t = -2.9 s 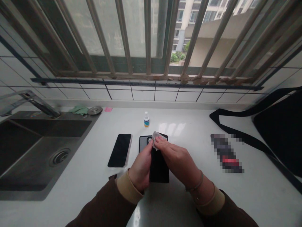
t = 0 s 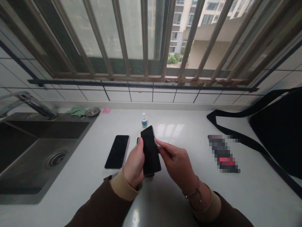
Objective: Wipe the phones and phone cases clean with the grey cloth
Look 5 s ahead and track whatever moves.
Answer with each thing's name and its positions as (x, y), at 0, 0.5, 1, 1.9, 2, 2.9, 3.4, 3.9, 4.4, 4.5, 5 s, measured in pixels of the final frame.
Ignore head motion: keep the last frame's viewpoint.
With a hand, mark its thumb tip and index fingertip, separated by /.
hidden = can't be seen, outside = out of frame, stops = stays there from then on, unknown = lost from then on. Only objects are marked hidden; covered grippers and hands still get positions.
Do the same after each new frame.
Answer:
dark grey phone with barcode sticker: (151, 150) (148, 151) (157, 159) (149, 150) (143, 148) (136, 144) (146, 148) (156, 160) (159, 161) (159, 162) (156, 156)
grey cloth: (156, 143) (149, 145) (156, 134) (147, 149) (139, 163) (146, 150) (151, 144) (161, 136) (169, 135) (170, 135) (171, 145)
left hand: (144, 139)/(152, 140) (146, 135)/(162, 141) (153, 139)/(165, 140) (143, 135)/(157, 139) (137, 134)/(151, 139) (125, 134)/(140, 131) (139, 133)/(150, 134) (154, 139)/(167, 149) (155, 139)/(171, 152) (155, 140)/(171, 153) (150, 138)/(168, 149)
right hand: (160, 148)/(154, 140) (156, 157)/(146, 149) (162, 150)/(153, 142) (155, 157)/(144, 155) (148, 169)/(137, 171) (155, 159)/(143, 154) (159, 153)/(148, 146) (168, 144)/(159, 137) (171, 135)/(165, 135) (172, 134)/(166, 137) (167, 136)/(160, 144)

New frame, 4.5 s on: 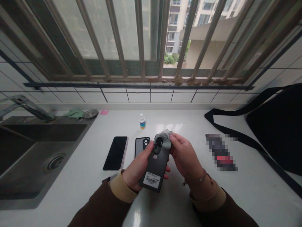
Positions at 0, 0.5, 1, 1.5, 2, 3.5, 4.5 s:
dark grey phone with barcode sticker: (157, 162) (154, 157) (138, 146) (140, 150) (158, 149) (156, 147) (149, 143)
black-rimmed phone case: (141, 149) (141, 149) (141, 149) (141, 149) (141, 149) (155, 152) (149, 144)
grey cloth: (167, 135) (168, 145) (172, 134) (168, 142) (171, 141) stops
left hand: (152, 140)/(168, 153) (148, 139)/(166, 149) (130, 133)/(145, 135) (145, 134)/(142, 137) unknown
right hand: (168, 135)/(163, 137) (164, 137)/(157, 144) (178, 129)/(173, 131) (169, 136)/(169, 131) (162, 137)/(156, 142) (156, 146)/(160, 136) (160, 143)/(150, 151)

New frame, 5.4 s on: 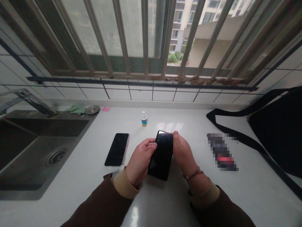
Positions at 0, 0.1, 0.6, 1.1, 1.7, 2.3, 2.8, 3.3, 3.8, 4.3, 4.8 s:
dark grey phone with barcode sticker: (161, 155) (161, 156) (155, 147) (153, 149) (152, 151) stops
black-rimmed phone case: (161, 156) (160, 156) (155, 148) (153, 149) (152, 152) hidden hidden (152, 152) stops
black phone with pale edges: (117, 149) (117, 149) (117, 149) (120, 142) (130, 145) (154, 152) (150, 151) (145, 141) (145, 139) (138, 142) (132, 146)
left hand: (160, 143)/(161, 140) (160, 143)/(161, 141) (152, 138)/(153, 135) (136, 140)/(127, 130) (137, 142)/(131, 135) (155, 143)/(151, 133) (141, 130)/(145, 134) (132, 127)/(136, 131) (134, 128)/(137, 131) (143, 132)/(135, 131) (139, 143)/(127, 135)
right hand: (175, 131)/(167, 141) (174, 131)/(169, 143) (167, 135)/(161, 141) (159, 144)/(156, 140) (159, 146)/(159, 138) (162, 138)/(159, 149) (159, 142)/(155, 158) (159, 141)/(158, 161) (145, 156)/(152, 149) (141, 165)/(144, 152) (168, 143)/(171, 144)

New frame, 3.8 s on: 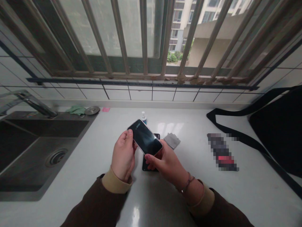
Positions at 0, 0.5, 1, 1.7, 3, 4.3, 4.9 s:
black phone with pale edges: (145, 139) (138, 142) (132, 147) (133, 148) stops
grey cloth: (172, 141) (172, 141) (169, 139) (163, 140) (159, 147) (153, 147) (156, 150)
left hand: (133, 129)/(136, 131) (143, 132)/(135, 131) (139, 143)/(127, 136) (140, 142)/(131, 136) (159, 149)/(157, 137) (152, 139)/(155, 141) (157, 145)/(164, 147)
right hand: (145, 156)/(152, 149) (141, 165)/(145, 152) (168, 143)/(171, 144) (170, 134)/(165, 137) (158, 147)/(156, 145) (161, 149)/(159, 150) (161, 146)/(159, 146)

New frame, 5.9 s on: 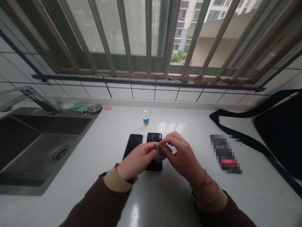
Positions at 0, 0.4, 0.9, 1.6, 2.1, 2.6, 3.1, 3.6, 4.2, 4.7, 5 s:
grey cloth: (160, 153) (160, 154) (161, 148) (163, 146) (158, 146) (155, 145) (158, 148) (158, 146) (157, 149) stops
left hand: (161, 151)/(169, 149) (164, 156)/(167, 152) (164, 153)/(164, 146) (161, 149)/(164, 144) (152, 138)/(159, 141) (152, 137)/(155, 140) (157, 143)/(156, 143) (157, 141)/(159, 141) (160, 146)/(160, 140) (157, 143)/(155, 144) (159, 145)/(158, 143)
right hand: (164, 146)/(161, 147) (164, 147)/(162, 148) (167, 142)/(166, 142) (168, 137)/(169, 138) (163, 146)/(164, 144) (162, 152)/(161, 149) (163, 148)/(163, 147) (164, 146)/(165, 145) (163, 148)/(162, 148) (163, 148)/(161, 147) (162, 149)/(160, 148)

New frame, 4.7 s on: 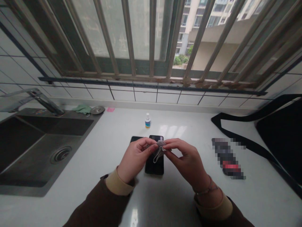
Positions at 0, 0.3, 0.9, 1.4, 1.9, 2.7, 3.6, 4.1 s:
left hand: (159, 146)/(157, 147) (161, 148)/(160, 146) (160, 145)/(158, 147) (160, 145)/(161, 148) (160, 145)/(161, 147) (162, 147)/(162, 146) stops

